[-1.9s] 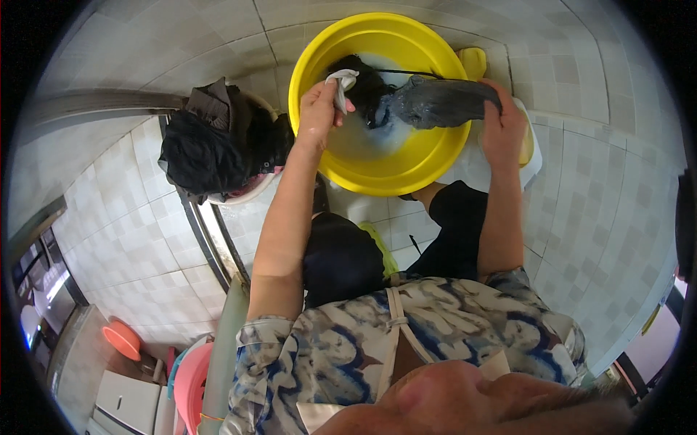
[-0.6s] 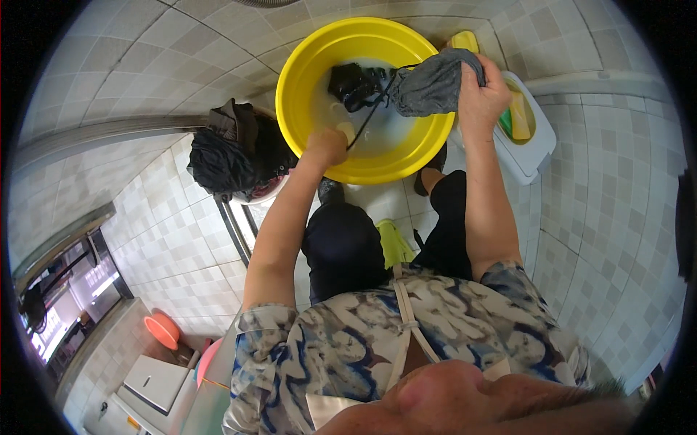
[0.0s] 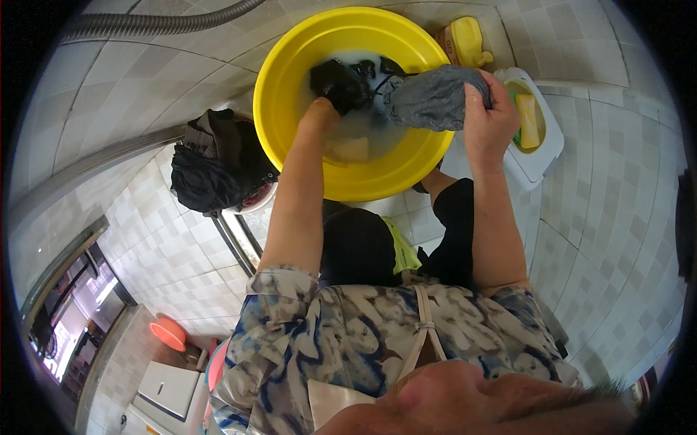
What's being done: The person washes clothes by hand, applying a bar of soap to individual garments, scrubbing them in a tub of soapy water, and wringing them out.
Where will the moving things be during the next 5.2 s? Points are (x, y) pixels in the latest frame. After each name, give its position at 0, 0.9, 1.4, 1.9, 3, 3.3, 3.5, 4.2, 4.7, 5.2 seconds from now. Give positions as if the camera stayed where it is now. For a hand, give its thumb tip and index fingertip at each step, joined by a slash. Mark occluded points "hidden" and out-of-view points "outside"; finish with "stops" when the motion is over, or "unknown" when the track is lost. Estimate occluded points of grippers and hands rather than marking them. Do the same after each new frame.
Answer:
gray underwear shorts: (433, 99) (423, 100) (401, 95) (346, 99) (306, 107) (306, 102) (351, 93) (352, 100) (330, 99) (395, 109)
black garment with straps: (340, 85) (376, 65) stops
left hand: (326, 116)/(319, 118) (383, 103)/(377, 90) (321, 75)/(337, 70) (282, 74)/(312, 53) (261, 93)/(283, 67) (225, 91)/(267, 64) (222, 86)/(257, 60) (249, 86)/(269, 64) (267, 88)/(289, 60) (383, 130)/(358, 92)
right hand: (464, 83)/(473, 73) (469, 85)/(471, 67) (467, 64)/(464, 47) (386, 120)/(385, 111) (348, 124)/(345, 104) (355, 111)/(354, 102) (443, 59)/(412, 54) (475, 55)/(463, 46) (369, 80)/(356, 65) (454, 42)/(427, 34)

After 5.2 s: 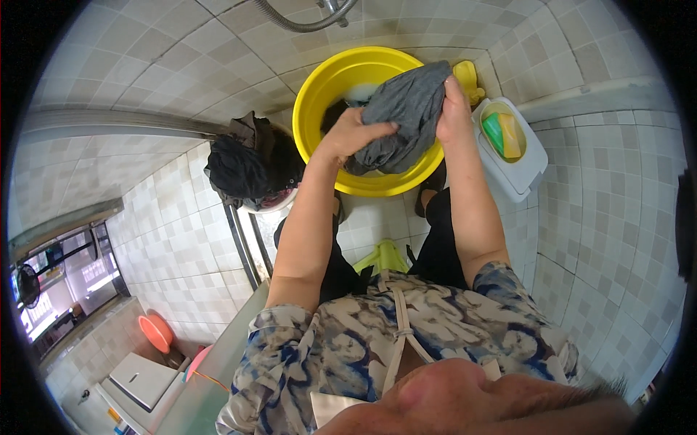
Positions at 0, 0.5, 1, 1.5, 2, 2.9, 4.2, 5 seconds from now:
gray underwear shorts: (404, 117) (357, 104) (332, 103) (385, 96) (365, 118) (414, 109) (371, 106) (359, 105)
left hand: (394, 127)/(380, 107) (319, 77)/(354, 65) (294, 78)/(337, 66) (344, 93)/(344, 87) (353, 96)/(355, 80) (417, 164)/(407, 133) (369, 117)/(367, 104) (300, 86)/(304, 79)
right hand: (445, 72)/(428, 67) (405, 90)/(403, 96) (369, 122)/(370, 121) (452, 67)/(445, 74) (423, 100)/(428, 102) (454, 84)/(449, 67) (376, 126)/(365, 100) (419, 80)/(410, 80)

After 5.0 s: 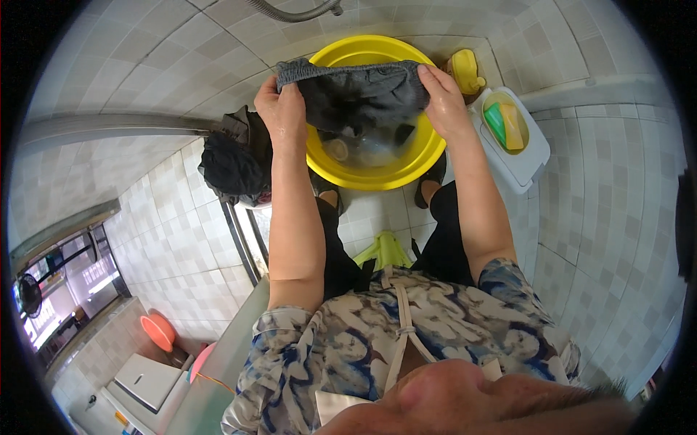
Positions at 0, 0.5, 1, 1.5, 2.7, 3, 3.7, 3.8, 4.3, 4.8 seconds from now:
gray underwear shorts: (355, 96) (349, 104) (366, 117) (387, 111) (374, 121) (373, 111) (373, 110) (376, 109) (359, 127) (364, 122)
yellow soap bar: (511, 126) (511, 126) (511, 126) (511, 126) (511, 126) (513, 121) (519, 111) (524, 103) (484, 82) (418, 59)
left hand: (291, 78)/(296, 71) (280, 83)/(272, 77) (294, 88)/(304, 77) (317, 87)/(322, 72) (395, 119)/(388, 93) (409, 114)/(405, 80) (406, 101)/(405, 70) (409, 98)/(410, 68) (395, 111)/(394, 82) (403, 107)/(405, 77)
right hand: (418, 69)/(408, 69) (423, 105)/(410, 74) (423, 119)/(408, 92) (431, 115)/(420, 96) (410, 71)/(408, 65) (485, 82)/(490, 78) (518, 125)/(522, 102) (510, 114)/(514, 88) (365, 66)/(366, 49) (381, 76)/(392, 47)

